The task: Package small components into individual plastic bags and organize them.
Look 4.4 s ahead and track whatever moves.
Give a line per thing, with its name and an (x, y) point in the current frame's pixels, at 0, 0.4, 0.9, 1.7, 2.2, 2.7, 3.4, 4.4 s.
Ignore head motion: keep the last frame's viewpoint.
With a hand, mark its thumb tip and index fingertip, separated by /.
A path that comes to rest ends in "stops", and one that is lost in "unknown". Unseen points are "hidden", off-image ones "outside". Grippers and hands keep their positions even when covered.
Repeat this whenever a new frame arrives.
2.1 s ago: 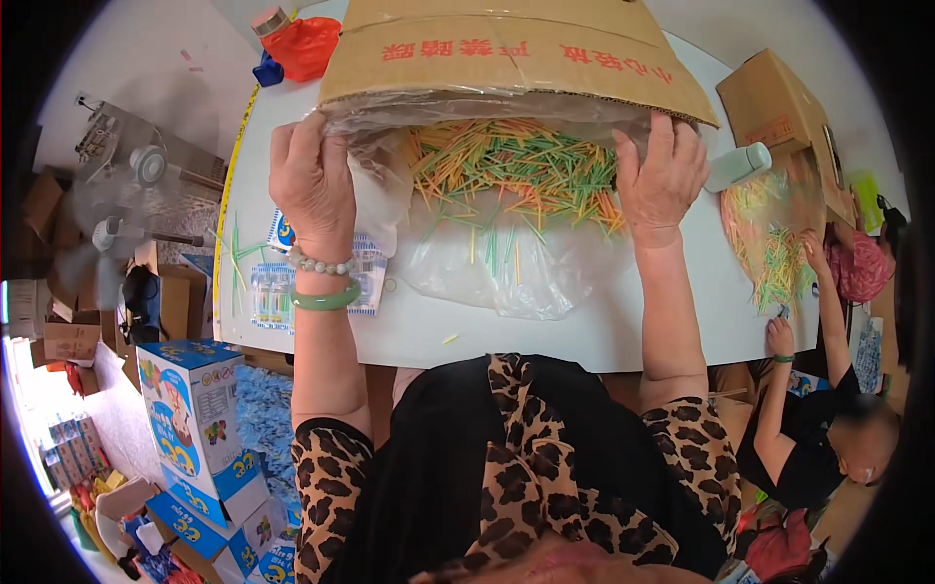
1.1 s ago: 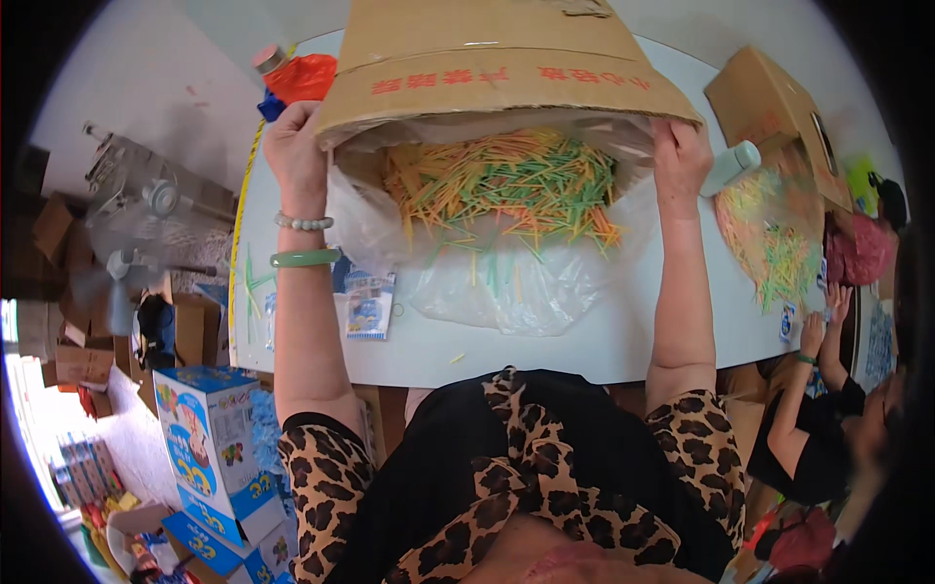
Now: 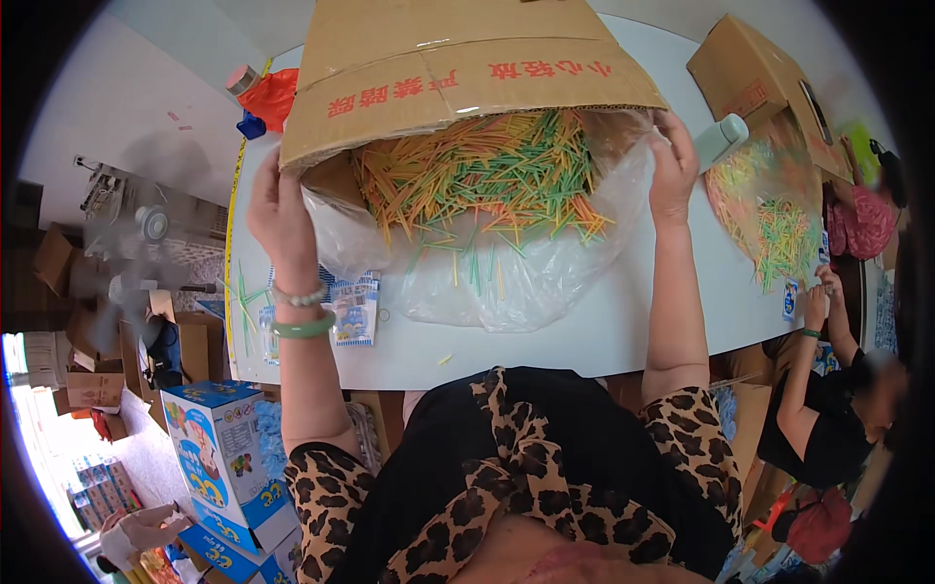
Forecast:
large cardboard box: (467, 80) (462, 89) (465, 97) (507, 121) (445, 113) stops
left hand: (289, 164)/(287, 146) (311, 156)/(305, 145) (284, 178)/(277, 170) (375, 127)/(365, 90) (492, 303)/(496, 294) (485, 303)/(486, 298) (463, 239)/(453, 214) (379, 308)/(356, 297)
right hand: (653, 134)/(653, 109) (644, 114)/(635, 94) (664, 145)/(669, 132) (632, 114)/(624, 95) (471, 132)/(454, 117) (472, 109)/(471, 104) (467, 244)/(467, 237) (467, 259)/(465, 245)

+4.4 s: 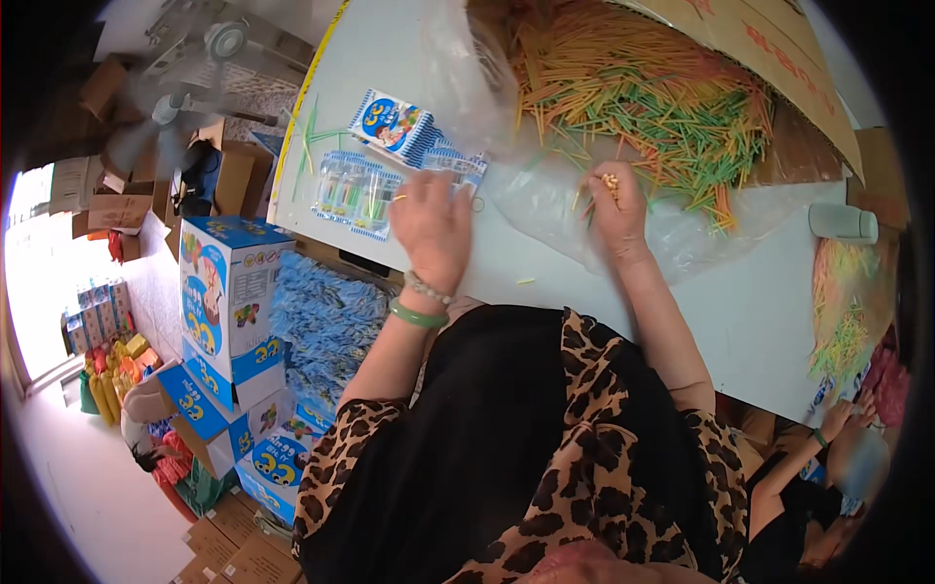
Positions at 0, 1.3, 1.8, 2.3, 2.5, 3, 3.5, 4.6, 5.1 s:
bunch of orange sticks: (609, 182) (583, 200) (591, 191) (601, 178) (608, 185) (605, 183) (598, 187) (596, 193) (567, 198)
small blue and clear packet: (456, 175) (540, 206) (545, 210) (561, 229) (565, 235) (569, 238) (573, 227) (576, 241) (566, 218)
left hand: (474, 197)/(453, 174) (540, 193)/(529, 200) (542, 202)/(522, 212) (565, 227)/(538, 229) (569, 233)/(545, 233) (574, 238)/(553, 240) (573, 219)/(563, 232) (570, 235)/(572, 238) (566, 218)/(575, 212)
right hand: (588, 186)/(591, 170) (566, 206)/(559, 201) (573, 198)/(564, 199) (631, 147)/(614, 150) (632, 154)/(619, 157) (635, 156)/(624, 158) (619, 182)/(620, 175) (624, 179)/(621, 178) (582, 191)/(580, 189)

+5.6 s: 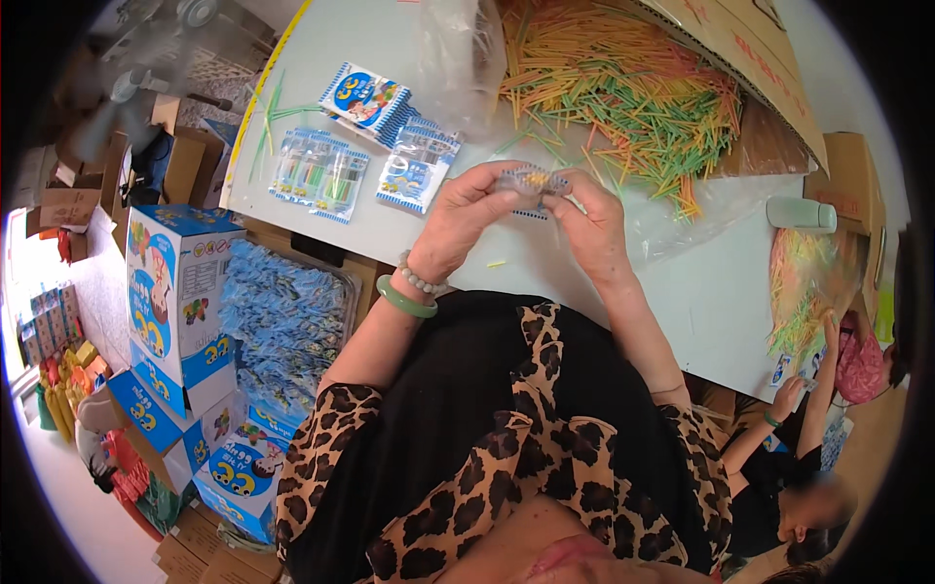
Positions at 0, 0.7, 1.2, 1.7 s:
large clear plastic liner bag: (562, 153) (562, 153) (562, 153) (579, 181)
bunch of orange sticks: (535, 181) (416, 182) (352, 188) (352, 188)
small blue and clear packet: (530, 190) (349, 161) (351, 182) (351, 182)
left hand: (516, 193)/(529, 177) (353, 172)/(346, 165) (446, 184)/(434, 170) (530, 175)/(536, 171)
right hand: (552, 201)/(547, 181) (507, 229)/(500, 225) (610, 188)/(599, 172) (613, 244)/(604, 224)

